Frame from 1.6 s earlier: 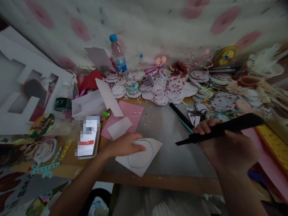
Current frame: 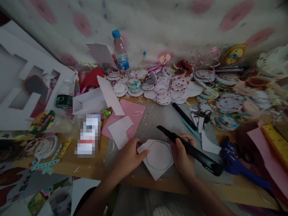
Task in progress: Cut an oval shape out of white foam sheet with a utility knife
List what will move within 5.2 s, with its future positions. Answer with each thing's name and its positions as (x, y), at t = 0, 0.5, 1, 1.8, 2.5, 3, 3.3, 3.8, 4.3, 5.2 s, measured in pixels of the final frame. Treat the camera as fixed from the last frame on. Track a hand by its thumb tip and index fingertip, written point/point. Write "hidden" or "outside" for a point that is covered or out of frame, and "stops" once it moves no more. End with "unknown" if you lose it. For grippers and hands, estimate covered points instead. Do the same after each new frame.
white foam sheet with a drawn green oval: (158, 156) (156, 145) (156, 144) (156, 144) (157, 145) (157, 144) (157, 144) (158, 144) (154, 147) (156, 143)
black utility knife: (190, 149) (193, 147) (187, 143) (179, 138) (181, 137) (183, 139) (184, 137) (198, 130) (216, 147) (195, 151)
left hand: (149, 151)/(144, 146) (146, 129)/(146, 134) (148, 128)/(147, 133) (148, 130)/(146, 136) (148, 131)/(147, 136) (148, 131)/(146, 137) (148, 131)/(146, 137) (148, 131)/(145, 138) (160, 133)/(157, 121) (159, 162)/(161, 127)
right hand: (175, 139)/(180, 139) (178, 135)/(181, 129) unknown

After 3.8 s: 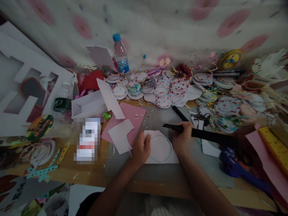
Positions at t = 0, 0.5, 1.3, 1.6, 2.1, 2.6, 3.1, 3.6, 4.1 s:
black utility knife: (199, 134) (218, 151) (197, 155) (197, 156) (198, 157) (198, 159) (195, 170) (191, 178) (185, 187)
left hand: (149, 135)/(146, 142) (162, 137)/(158, 125) (161, 166)/(163, 130) stops
right hand: (178, 123)/(175, 124) (197, 135)/(197, 136) (174, 144)/(170, 142) (174, 143)/(170, 142) (174, 144)/(169, 141) (175, 146)/(169, 143) (174, 150)/(169, 146) (172, 155)/(169, 149) (171, 162)/(170, 156)

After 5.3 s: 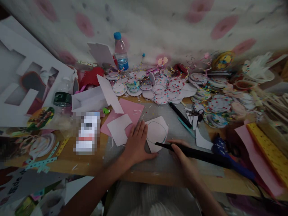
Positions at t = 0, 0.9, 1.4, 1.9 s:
white foam sheet with a drawn green oval: (156, 133) (157, 140) stops
black utility knife: (193, 154) (175, 169) (175, 171) (177, 175)
left hand: (158, 156)/(148, 125) (148, 160)/(155, 129) (148, 159)/(155, 129) (147, 157)/(155, 128)
right hand: (173, 145)/(169, 143) (159, 156)/(154, 150) (159, 157)/(153, 151) (161, 159)/(153, 156)

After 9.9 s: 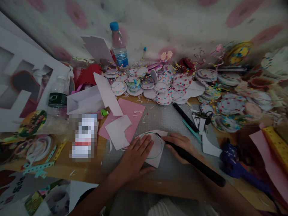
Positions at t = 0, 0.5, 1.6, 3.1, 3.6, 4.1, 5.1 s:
black utility knife: (189, 157) (188, 158) (188, 163) (186, 182) (205, 182) (160, 174) (154, 178)
left hand: (156, 170)/(154, 142) (156, 170)/(155, 143) (156, 168)/(154, 142) (155, 167)/(154, 142) (168, 167)/(164, 147) (141, 155)/(147, 147) (137, 163)/(148, 150)
right hand: (168, 145)/(162, 140) (167, 146)/(161, 140) (168, 146)/(161, 142) (170, 164)/(167, 156) (183, 155)/(186, 153) (163, 209)/(151, 158) (159, 186)/(145, 178)

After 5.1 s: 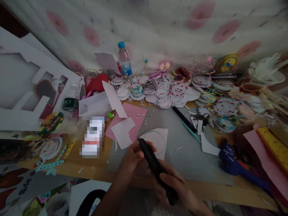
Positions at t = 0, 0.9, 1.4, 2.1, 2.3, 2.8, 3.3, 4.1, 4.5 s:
white foam sheet with a drawn green oval: (155, 143) (156, 143) (157, 151) (157, 151) (157, 151) (158, 151) (158, 151) (160, 142) (161, 133)
black utility knife: (157, 168) (197, 153) (180, 151) (180, 152) (179, 156) (181, 163) (179, 171) (206, 176) (183, 167)
left hand: (142, 153)/(151, 145) (163, 156)/(156, 132) (161, 174)/(161, 151) (161, 178)/(161, 151) (162, 177)/(161, 151) (162, 177)/(162, 151) (163, 177)/(162, 151) (143, 153)/(161, 152) (162, 153)/(151, 124)
right hand: (161, 174)/(148, 170) (195, 160)/(191, 137) (184, 153)/(169, 138) (191, 158)/(172, 140) (189, 164)/(173, 142) (191, 171)/(177, 149) (185, 184)/(177, 158) (205, 182)/(202, 159) (185, 173)/(178, 150)

